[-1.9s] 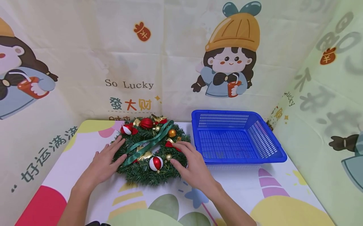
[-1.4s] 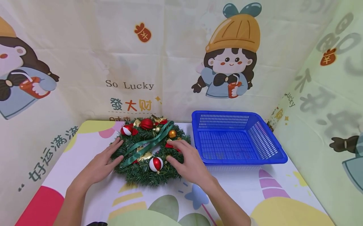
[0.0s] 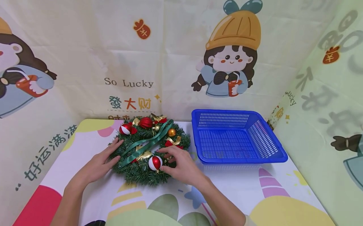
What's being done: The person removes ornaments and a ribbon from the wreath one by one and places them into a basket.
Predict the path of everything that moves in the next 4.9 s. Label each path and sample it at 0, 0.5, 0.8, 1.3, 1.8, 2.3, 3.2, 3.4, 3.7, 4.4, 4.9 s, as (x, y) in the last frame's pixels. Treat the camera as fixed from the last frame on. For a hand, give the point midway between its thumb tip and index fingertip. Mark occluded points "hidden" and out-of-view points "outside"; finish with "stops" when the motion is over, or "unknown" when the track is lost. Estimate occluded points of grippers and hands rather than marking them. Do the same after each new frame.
red and white ball ornament: (155, 163) (155, 163) (155, 163) (156, 163) (157, 162) (160, 159) (171, 151) (173, 149) (177, 146) (185, 141) (192, 138)
right hand: (157, 162) (153, 166) (153, 166) (154, 165) (156, 164) (159, 162) (170, 153) (173, 151) (176, 148) (185, 143) (192, 140)

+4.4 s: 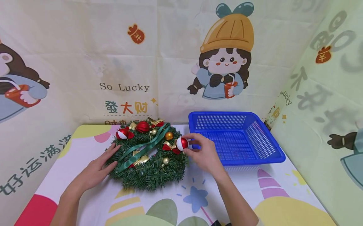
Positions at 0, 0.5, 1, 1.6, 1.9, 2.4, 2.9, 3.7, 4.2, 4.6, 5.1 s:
red and white ball ornament: (182, 144) (188, 141) (196, 137) (204, 140) (204, 144) (203, 151) (203, 154) stops
right hand: (182, 146) (188, 143) (197, 139) (205, 141) (205, 145) (204, 152) (204, 155) (205, 154) (205, 153) (204, 150) (203, 146)

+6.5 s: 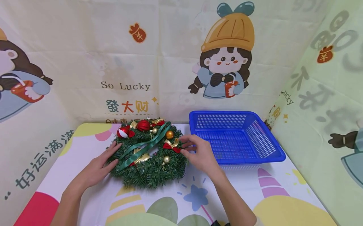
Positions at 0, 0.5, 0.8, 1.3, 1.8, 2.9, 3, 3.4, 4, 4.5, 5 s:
small pale gold ball ornament: (166, 159) (166, 159) (166, 159) (166, 159) (166, 159) (167, 161) (167, 160) (167, 158) (173, 151) (182, 146) (194, 143)
right hand: (179, 147) (169, 156) (167, 159) (165, 162) (165, 162) (166, 163) (165, 163) (166, 161) (172, 154) (181, 149) (194, 145)

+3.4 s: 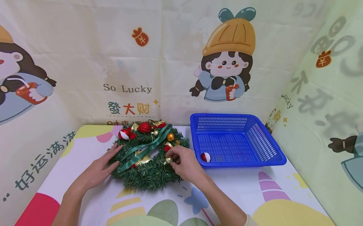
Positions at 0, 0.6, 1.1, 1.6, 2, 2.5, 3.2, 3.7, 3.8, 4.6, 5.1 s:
small pale gold ball ornament: (168, 160) (174, 153) (183, 149) (195, 145) (204, 143) (207, 150) (206, 156) (206, 159) stops
right hand: (167, 163) (174, 156) (183, 151) (195, 147) (204, 146) (207, 152) (207, 159) (207, 159) (207, 158) (206, 153) (203, 145)

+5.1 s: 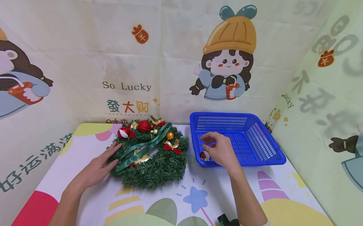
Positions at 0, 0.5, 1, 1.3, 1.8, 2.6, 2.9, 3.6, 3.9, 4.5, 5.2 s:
orange-gold ball ornament: (170, 135) (170, 135) (170, 135) (170, 135) (169, 136) (169, 136) (170, 136) (171, 134) (171, 133) (174, 136) (186, 135)
right hand: (202, 144) (192, 140) (179, 137) (172, 134) (167, 133) (168, 137) (168, 137) (168, 135) (170, 134) (173, 137) (185, 136)

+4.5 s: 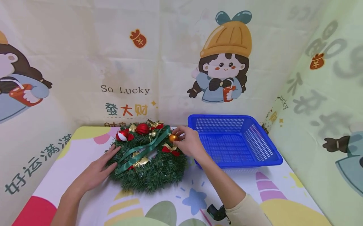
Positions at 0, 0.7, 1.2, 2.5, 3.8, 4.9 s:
orange-gold ball ornament: (173, 138) (185, 137) (193, 139) (208, 147) (213, 159) (212, 160)
right hand: (172, 139) (184, 138) (194, 140) (209, 150) (215, 160) (214, 158)

